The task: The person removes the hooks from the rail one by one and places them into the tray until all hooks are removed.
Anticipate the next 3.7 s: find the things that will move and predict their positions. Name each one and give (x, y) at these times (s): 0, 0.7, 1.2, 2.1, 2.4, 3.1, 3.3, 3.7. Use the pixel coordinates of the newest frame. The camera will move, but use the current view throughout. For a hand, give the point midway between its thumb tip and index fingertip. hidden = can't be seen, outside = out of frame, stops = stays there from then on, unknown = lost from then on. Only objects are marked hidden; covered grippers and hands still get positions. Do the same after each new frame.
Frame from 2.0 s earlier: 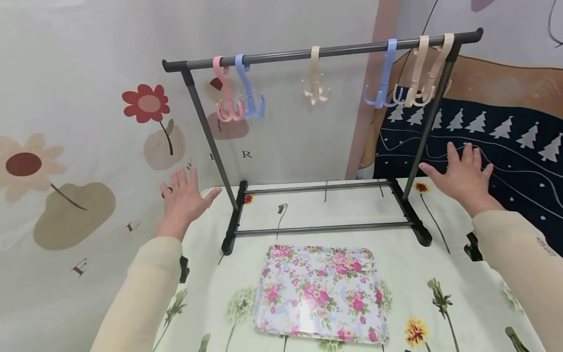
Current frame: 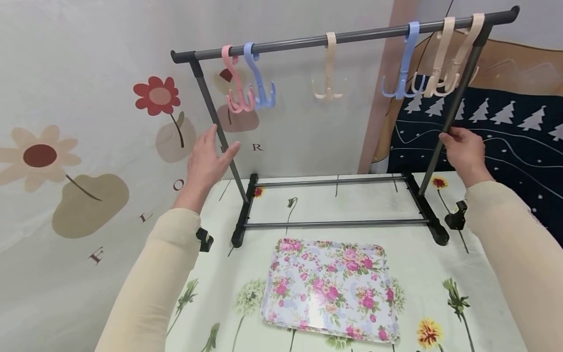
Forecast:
pink plastic hook: (237, 84) (237, 84) (237, 84) (237, 84) (237, 84) (238, 83) (238, 83) (230, 74)
right hand: (439, 129) (444, 134) (445, 139) stops

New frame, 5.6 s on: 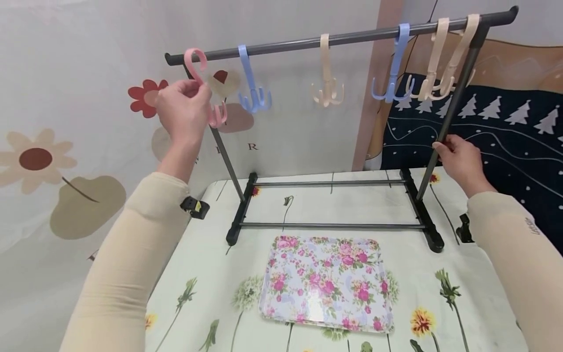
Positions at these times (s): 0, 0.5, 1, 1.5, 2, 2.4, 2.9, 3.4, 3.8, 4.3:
pink plastic hook: (206, 90) (227, 126) (247, 156) (278, 176) (305, 188) (321, 196) (339, 209) (352, 225) (356, 236) (359, 244)
left hand: (196, 79) (219, 120) (240, 150) (272, 171) (301, 185) (317, 193) (333, 205) (346, 222) (351, 232) (356, 239)

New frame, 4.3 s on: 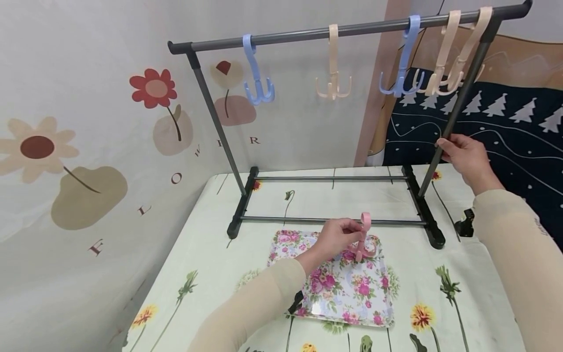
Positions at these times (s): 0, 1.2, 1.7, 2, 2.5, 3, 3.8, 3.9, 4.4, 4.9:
left hand: (358, 235) (350, 238) (337, 223) (327, 210) (306, 189) (297, 183) (270, 154) (267, 151) (243, 112) (238, 68)

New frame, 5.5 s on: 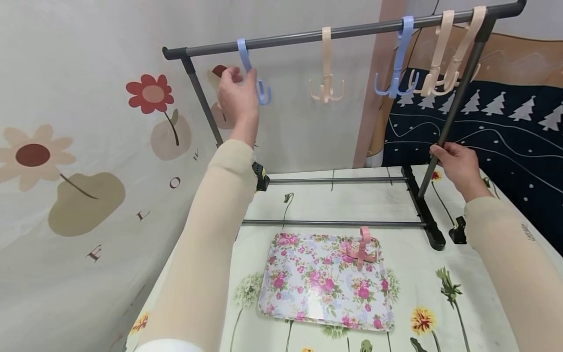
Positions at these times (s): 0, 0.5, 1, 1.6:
blue plastic hook: (251, 72) (251, 73) (247, 66) (239, 40)
left hand: (239, 66) (246, 70) (242, 61) (233, 34)

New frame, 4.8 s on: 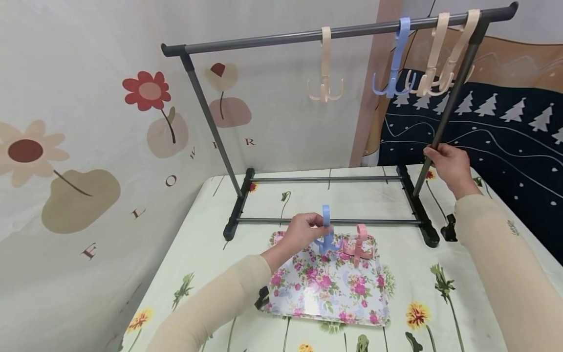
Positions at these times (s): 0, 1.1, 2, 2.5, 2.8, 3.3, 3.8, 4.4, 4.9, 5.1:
blue plastic hook: (326, 232) (328, 242) stops
left hand: (324, 230) (326, 241) (317, 233) (308, 214) (303, 197) (296, 165) (297, 122) (308, 83) (313, 61) (315, 59)

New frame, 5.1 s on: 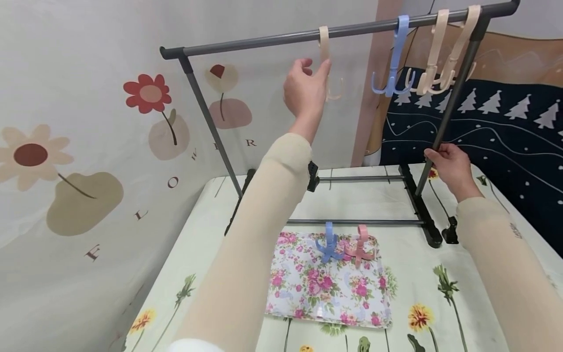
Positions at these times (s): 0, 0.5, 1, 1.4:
beige plastic hook: (326, 66) (323, 65) (317, 60) (311, 48)
left hand: (313, 59) (317, 61) (311, 57) (305, 46)

